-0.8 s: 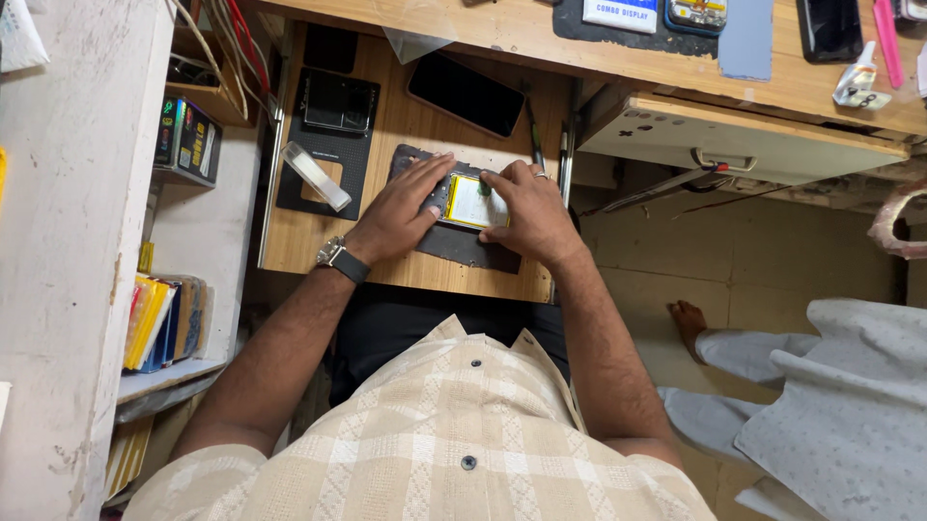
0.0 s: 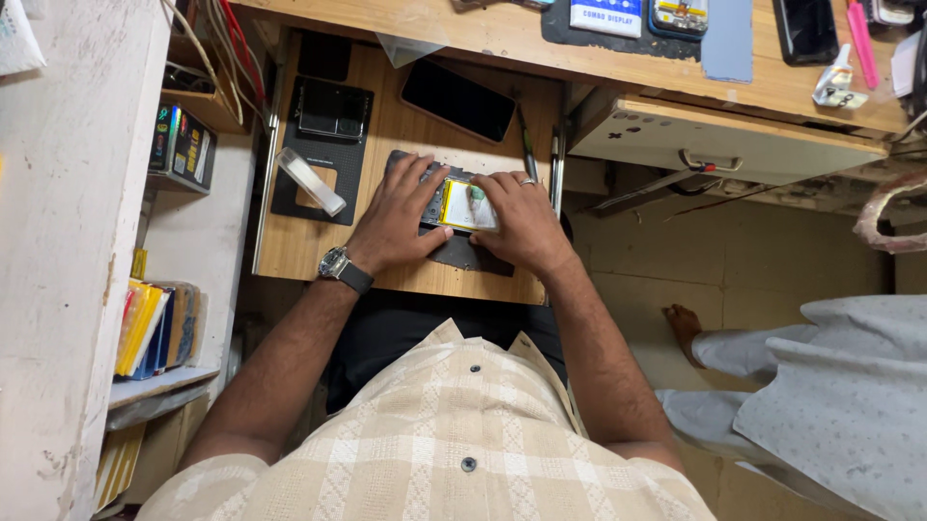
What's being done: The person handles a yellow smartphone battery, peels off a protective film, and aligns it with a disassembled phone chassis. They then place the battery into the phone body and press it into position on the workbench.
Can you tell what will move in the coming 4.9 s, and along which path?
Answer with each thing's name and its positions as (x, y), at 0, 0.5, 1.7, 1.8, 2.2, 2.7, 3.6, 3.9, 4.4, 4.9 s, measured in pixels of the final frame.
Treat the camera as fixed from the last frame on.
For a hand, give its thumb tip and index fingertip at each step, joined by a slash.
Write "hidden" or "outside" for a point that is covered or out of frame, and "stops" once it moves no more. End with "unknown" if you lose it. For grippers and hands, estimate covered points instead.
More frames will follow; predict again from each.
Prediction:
left hand: (445, 230)/(441, 169) (455, 226)/(451, 180) (435, 211)/(434, 188) (436, 207)/(434, 186) (436, 211)/(433, 187) (420, 240)/(434, 170) (445, 250)/(447, 215) (451, 251)/(447, 212) (450, 256)/(443, 210) (449, 253)/(442, 206)
right hand: (477, 242)/(476, 179) (475, 232)/(485, 190) (490, 225)/(481, 196) (491, 223)/(481, 198) (486, 224)/(477, 200) (470, 253)/(473, 252) (468, 250)/(474, 246) (472, 236)/(481, 223) (482, 242)/(499, 201) (487, 241)/(499, 201)

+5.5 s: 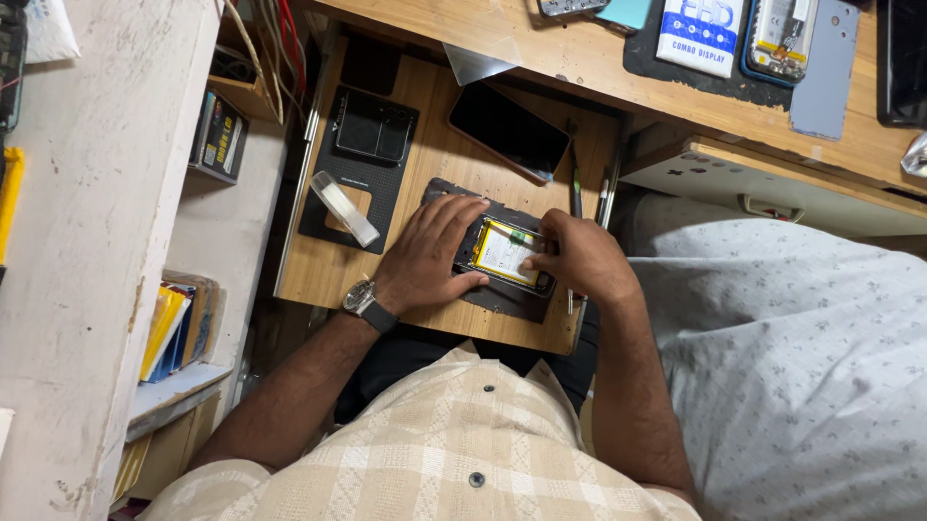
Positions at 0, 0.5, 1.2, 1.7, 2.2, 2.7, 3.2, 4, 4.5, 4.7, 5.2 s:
silver and black phone mid-frame: (498, 246) (493, 230) (436, 175) (450, 179) (462, 181) (467, 186) (435, 173) (436, 174) (450, 176) (450, 178) (459, 182)
left hand: (487, 287)/(480, 204) (478, 267)/(447, 180) (432, 236)/(431, 170) (437, 239)/(438, 176) (443, 241)/(448, 177) (451, 244)/(452, 183) (428, 235)/(439, 173) (423, 240)/(431, 176) (432, 237)/(440, 176) (432, 237)/(441, 176) (439, 236)/(447, 179)
right hand: (525, 268)/(545, 239) (563, 202)/(546, 209) (529, 226)/(525, 224) (515, 239)/(524, 230) (541, 197)/(549, 200) (749, 44)/(819, 34) (792, 88)/(839, 82) outside outside outside outside

